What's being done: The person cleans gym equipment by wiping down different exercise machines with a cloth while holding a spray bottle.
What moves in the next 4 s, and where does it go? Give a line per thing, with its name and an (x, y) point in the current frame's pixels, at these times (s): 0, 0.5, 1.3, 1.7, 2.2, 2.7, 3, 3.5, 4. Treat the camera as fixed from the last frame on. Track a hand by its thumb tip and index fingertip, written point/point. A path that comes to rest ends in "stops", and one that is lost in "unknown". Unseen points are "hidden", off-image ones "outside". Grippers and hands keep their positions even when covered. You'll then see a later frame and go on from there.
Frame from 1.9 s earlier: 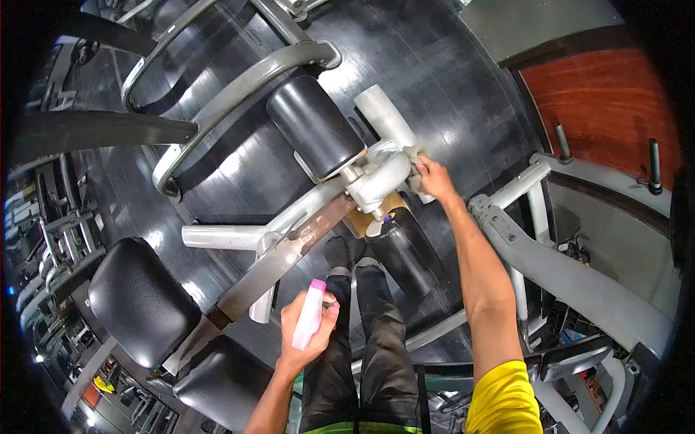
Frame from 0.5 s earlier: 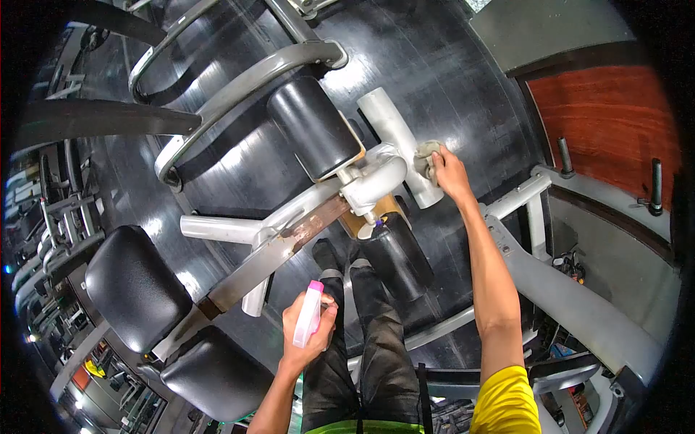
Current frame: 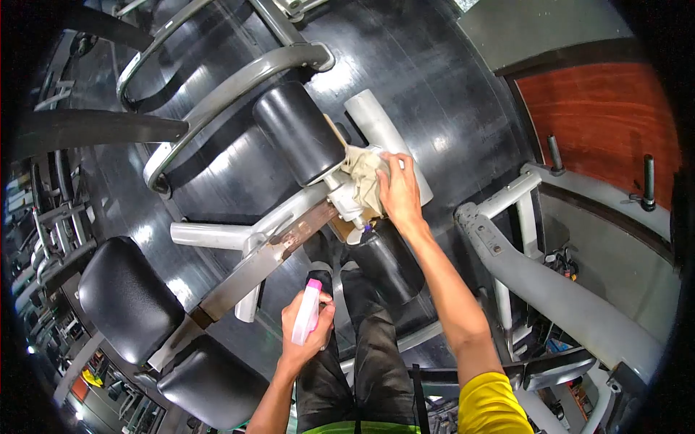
spray bottle with pink nozzle: (307, 314) (278, 307) (268, 262) (262, 245) (240, 229) (206, 226) (211, 218) (208, 219) (219, 225)
beige cleaning cloth: (365, 174) (377, 162) (375, 167) (402, 190) (407, 200) (244, 87) (320, 154) (265, 93) (366, 169)
left hand: (331, 305)/(327, 300) (304, 300)/(299, 295) (289, 260)/(286, 253) (284, 240)/(280, 241) (261, 227)/(259, 225) (225, 228)/(224, 224) (230, 220)/(228, 216) (227, 218)/(226, 214) (234, 225)/(232, 221)
right hand: (383, 171)/(387, 156) (380, 178)/(385, 161) (388, 195)/(386, 180) (409, 200)/(409, 188) (417, 200)/(410, 190) (272, 118)/(255, 90) (322, 196)/(318, 163) (280, 122)/(271, 89) (366, 196)/(373, 173)

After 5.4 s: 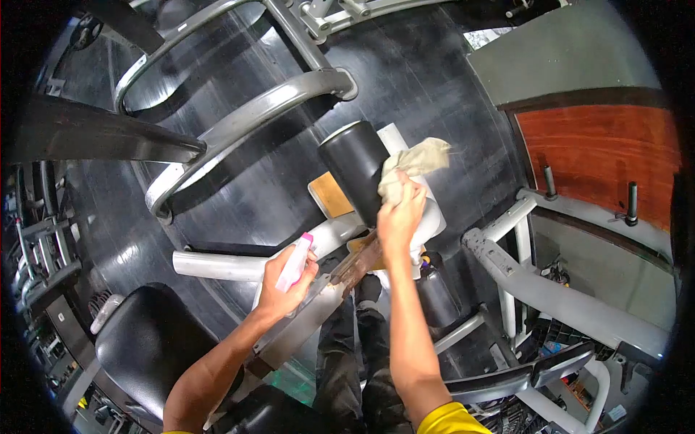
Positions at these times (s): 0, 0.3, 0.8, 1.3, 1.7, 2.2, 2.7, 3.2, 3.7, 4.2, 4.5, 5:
spray bottle with pink nozzle: (294, 265) (299, 267) (293, 263) (300, 267) (297, 267) (301, 274) (300, 272) (300, 271) (306, 274) (302, 271) (310, 276) (311, 275)
beige cleaning cloth: (410, 166) (401, 182) (323, 147) (412, 191) (343, 128) (436, 179) (405, 180) (363, 104) (422, 213) (362, 132) (416, 189) (401, 184)
left hand: (316, 269)/(312, 264) (318, 269)/(315, 263) (313, 265)/(311, 258) (319, 270)/(316, 264) (314, 265)/(313, 258) (318, 272)/(317, 267) (319, 273)/(317, 266) (322, 274)/(319, 268) (325, 278)/(322, 271) (321, 274)/(319, 267) (327, 279)/(326, 273) (328, 279)/(326, 272)
right hand: (397, 197)/(403, 171) (392, 210)/(399, 185) (345, 186)/(334, 163) (424, 224)/(421, 195) (359, 172)/(350, 144) (433, 204)/(440, 179) (394, 221)/(394, 193) (363, 145)/(364, 115) (426, 211)/(428, 205) (374, 165)/(369, 136) (414, 189)/(413, 182) (394, 237)/(390, 204)

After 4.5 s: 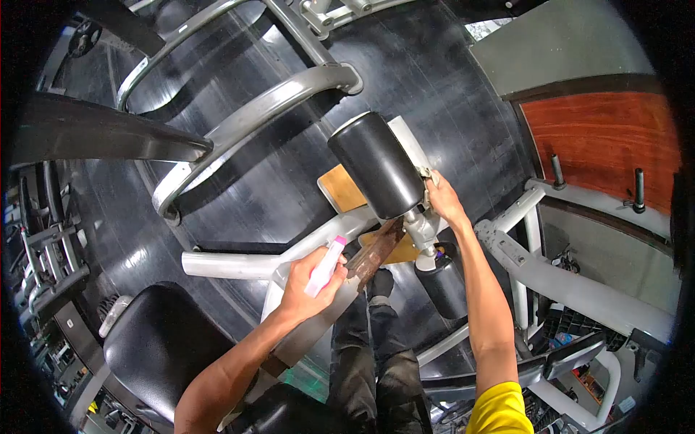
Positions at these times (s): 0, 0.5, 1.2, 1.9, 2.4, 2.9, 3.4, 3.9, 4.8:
beige cleaning cloth: (428, 179) (414, 174) (407, 133) (413, 155) (380, 115) (417, 187) (370, 110) (434, 175) (414, 152)
left hand: (344, 271)/(342, 265) (344, 270)/(342, 264) (337, 263)/(334, 258) stops
right hand: (426, 179)/(425, 172) (409, 227)/(404, 193) (404, 183)/(401, 151) (411, 163)/(407, 159) (374, 159)/(372, 124) (425, 228)/(417, 203) (381, 146)/(378, 120) (440, 184)/(441, 169) (414, 156)/(410, 154)

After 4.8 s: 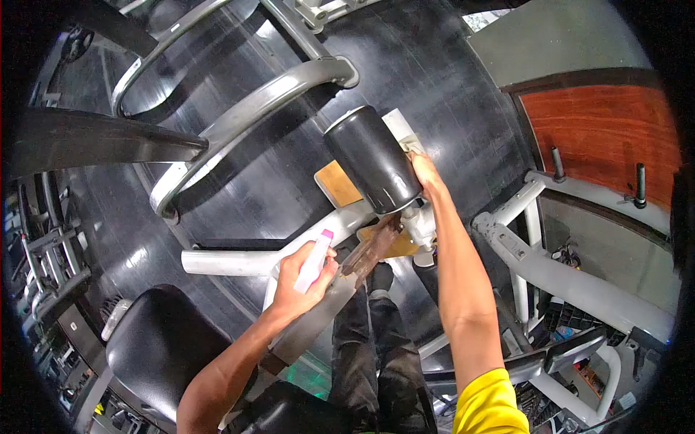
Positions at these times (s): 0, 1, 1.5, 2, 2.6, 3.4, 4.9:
beige cleaning cloth: (410, 146) (381, 186) (357, 105) (384, 142) (392, 176) (412, 143) (425, 174)
right hand: (411, 150)/(407, 148) (396, 223)/(384, 203) (370, 126)/(367, 99) (399, 175)/(382, 147) (399, 215)/(388, 196) (415, 171)/(406, 145) (430, 203)/(426, 175)

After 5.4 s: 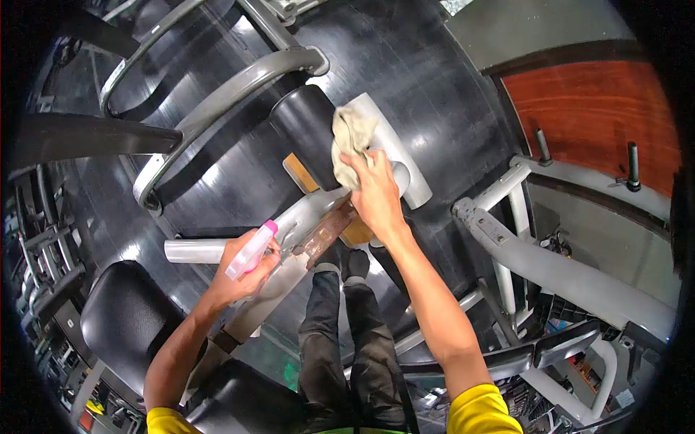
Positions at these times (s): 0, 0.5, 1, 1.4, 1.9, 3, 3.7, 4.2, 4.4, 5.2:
spray bottle with pink nozzle: (252, 252) (297, 345) outside outside outside hidden hidden hidden hidden hidden
beige cleaning cloth: (352, 141) (415, 274) (496, 357) (519, 413) (554, 420) hidden (649, 346) hidden hidden hidden
left hand: (275, 256)/(274, 250) (328, 346)/(326, 338) outside outside outside unknown
right hand: (365, 184)/(347, 156) (433, 273)/(416, 260) (511, 360)/(504, 341) (532, 414)/(530, 399) (566, 420)/(566, 407) unknown

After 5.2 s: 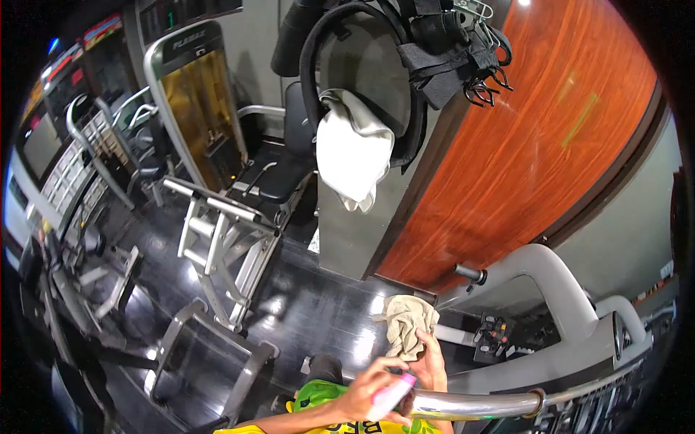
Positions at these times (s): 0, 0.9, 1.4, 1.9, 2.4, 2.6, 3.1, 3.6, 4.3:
spray bottle with pink nozzle: (391, 398) (378, 333) (440, 296) (488, 296) (482, 285) (492, 286) (525, 295) (542, 308) (540, 301)
beige cleaning cloth: (408, 325) (445, 323) (477, 343) (481, 360) (459, 376) (457, 380) (478, 381) (478, 383) (593, 369)
left hand: (409, 421)/(405, 381) (391, 346)/(392, 332) (445, 316)/(456, 303) (486, 315)/(504, 307) (486, 303)/(492, 299) (493, 306)/(499, 301) (528, 311)/(529, 308) (543, 322)/(545, 321) (540, 314)/(543, 312)
right hand: (417, 332)/(409, 318) (457, 329)/(454, 315) (487, 352)/(487, 339) (488, 371)/(489, 363) (459, 383)/(462, 383) (458, 391)/(462, 392) (478, 389)/(476, 383) (477, 388)/(477, 392) (576, 357)/(595, 365)

